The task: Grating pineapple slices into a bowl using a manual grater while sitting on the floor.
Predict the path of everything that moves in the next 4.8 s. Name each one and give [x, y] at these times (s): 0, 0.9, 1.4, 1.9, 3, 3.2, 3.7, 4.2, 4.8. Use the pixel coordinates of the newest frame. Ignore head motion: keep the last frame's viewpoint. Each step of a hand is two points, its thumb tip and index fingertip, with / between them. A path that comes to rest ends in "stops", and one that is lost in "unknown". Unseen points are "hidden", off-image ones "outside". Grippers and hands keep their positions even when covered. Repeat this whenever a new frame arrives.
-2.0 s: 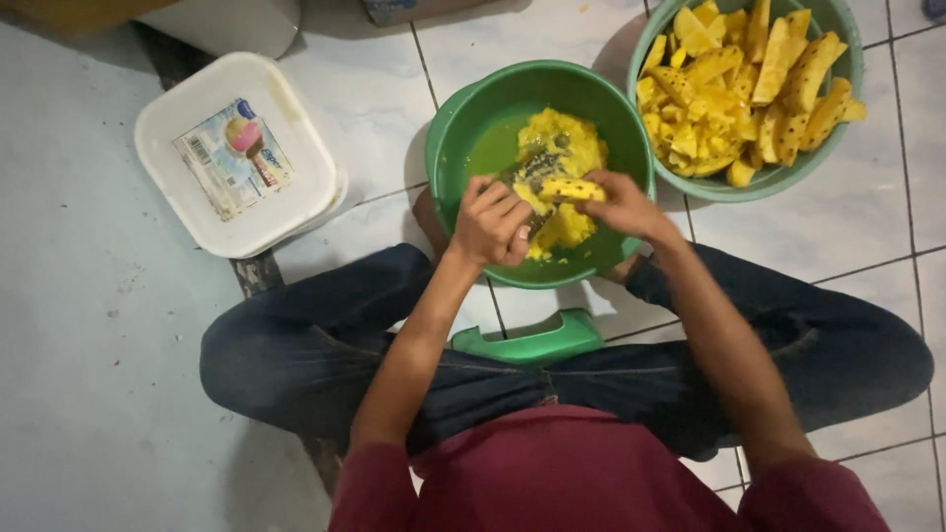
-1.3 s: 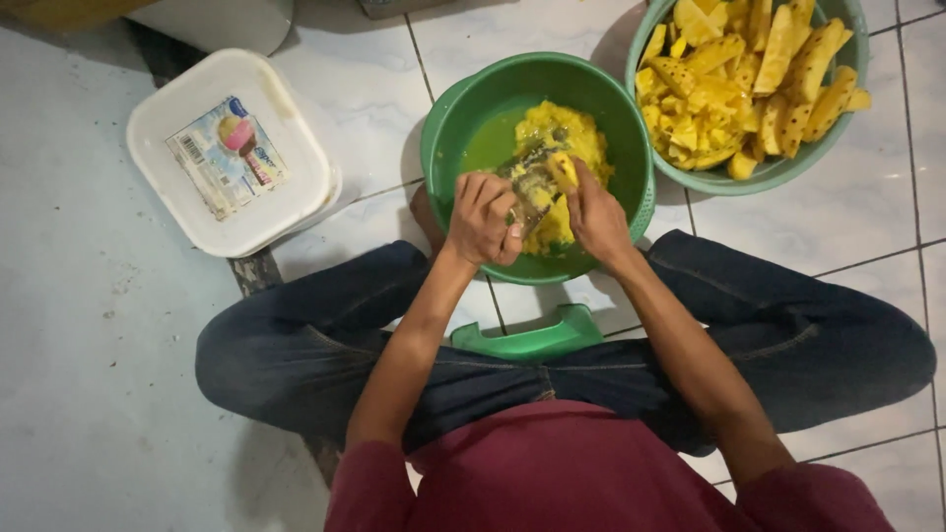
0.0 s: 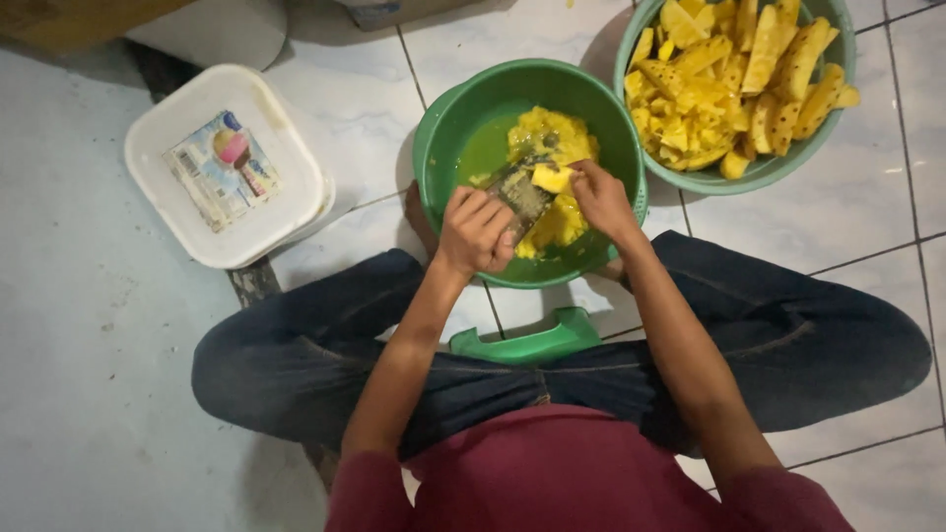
long pineapple slice: [553, 179] [547, 185] [550, 186] [584, 190] [559, 230] [556, 229] [558, 220] [561, 225] [576, 224]
left hand: [515, 237]/[505, 226] [525, 237]/[512, 227] [528, 237]/[513, 226] [527, 236]/[511, 227] [519, 216]/[507, 212] [521, 216]/[508, 208] [520, 206]/[515, 196] [523, 213]/[514, 199] [522, 209]/[504, 205]
right hand: [572, 183]/[566, 171] [568, 181]/[565, 173] [572, 173]/[574, 157] [606, 201]/[612, 179] [577, 216]/[567, 201] [584, 225]/[575, 212] [597, 204]/[605, 208] [586, 202]/[588, 199] [721, 213]/[711, 186]

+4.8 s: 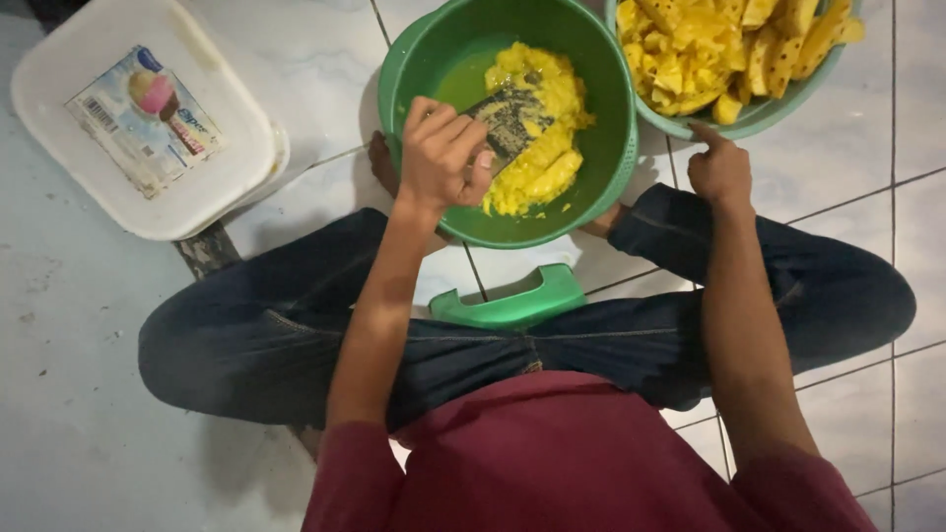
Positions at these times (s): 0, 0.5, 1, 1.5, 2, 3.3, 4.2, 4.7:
flat metal grater: [501, 124] [498, 122] [489, 128] [495, 133] [490, 132] [489, 131] [484, 134] [480, 137]
long pineapple slice: [554, 176] [554, 176] [528, 175] [536, 186] [544, 158] [483, 139] [501, 114] [493, 111]
left hand: [494, 158]/[474, 155] [485, 155]/[464, 156] [476, 156]/[464, 158] [482, 168]/[469, 169] [475, 165]/[471, 168] [476, 179]/[464, 182] stops
right hand: [702, 156]/[692, 128] [700, 176]/[698, 151] [553, 172]/[554, 169] [544, 188]/[546, 181] [580, 162]/[571, 169] [501, 161]/[496, 144] [522, 142]/[511, 114] [496, 123]/[507, 115]

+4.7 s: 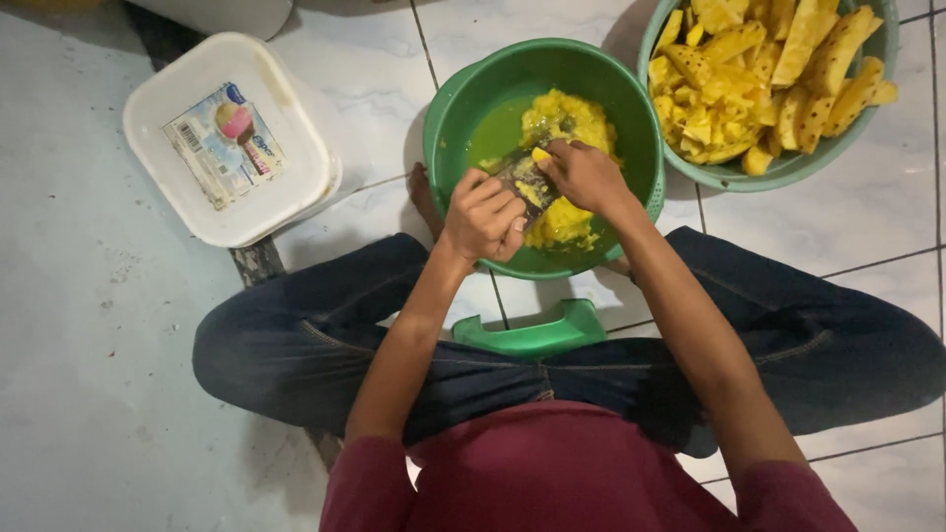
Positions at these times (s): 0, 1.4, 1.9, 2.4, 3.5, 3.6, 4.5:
small pineapple piece: hidden hidden [744, 144] [564, 170] [551, 194] [538, 193] [545, 184]
right hand: [541, 160]/[551, 153] [743, 131]/[745, 124] [755, 142]/[754, 134] [567, 183]/[562, 152] [540, 193]/[531, 177] [542, 195]/[537, 179] [557, 183]/[553, 177]

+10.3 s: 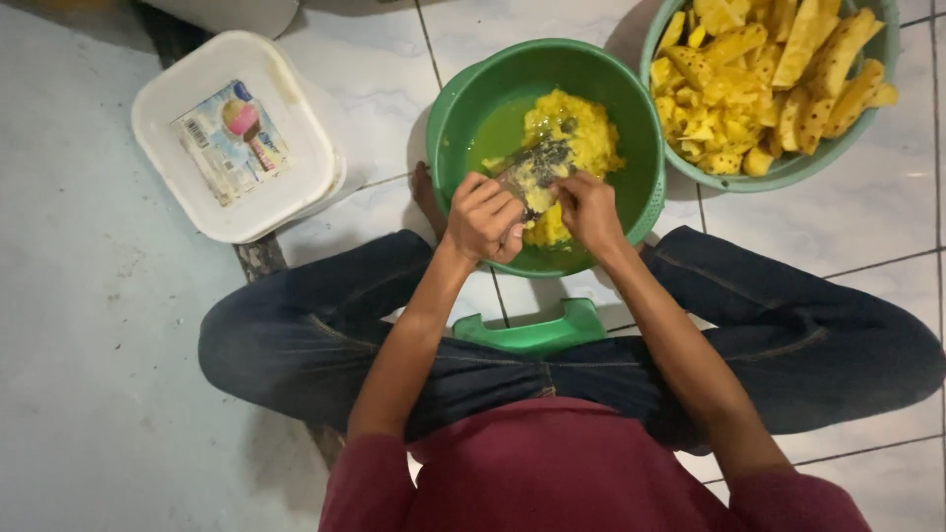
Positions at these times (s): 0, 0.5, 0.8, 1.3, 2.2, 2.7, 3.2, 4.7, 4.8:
small pineapple piece: [550, 182] [552, 179] [557, 183] [547, 191] [579, 178] [561, 156] [562, 175] [546, 201] [554, 193]
right hand: [554, 191]/[552, 189] [557, 187]/[553, 186] [562, 188]/[558, 187] [545, 194]/[544, 193] [582, 184]/[575, 175] [566, 162]/[559, 158] [569, 182]/[569, 173] [550, 202]/[551, 200] [563, 192]/[562, 194]

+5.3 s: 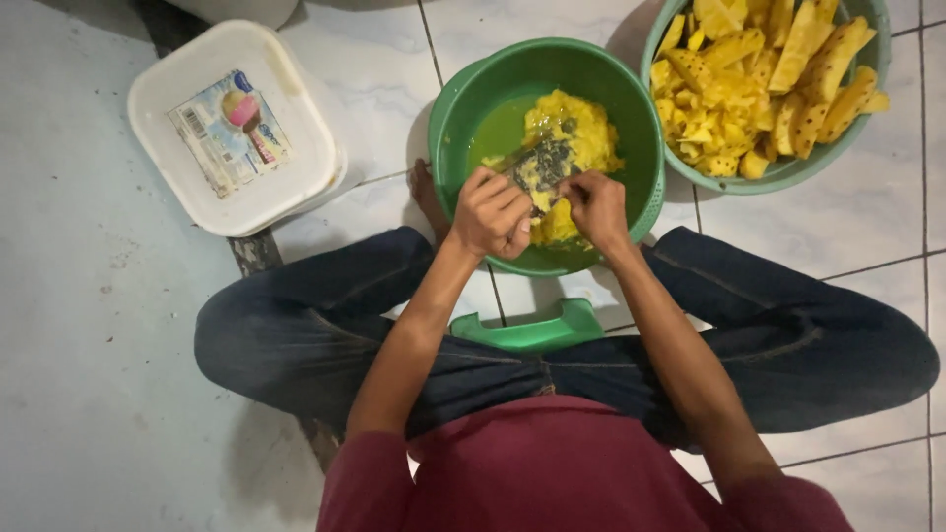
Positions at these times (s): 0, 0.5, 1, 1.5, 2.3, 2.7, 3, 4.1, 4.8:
small pineapple piece: [560, 189] [559, 190] [550, 194] [555, 194] [556, 192] [558, 192] [552, 195] [551, 196] [539, 176]

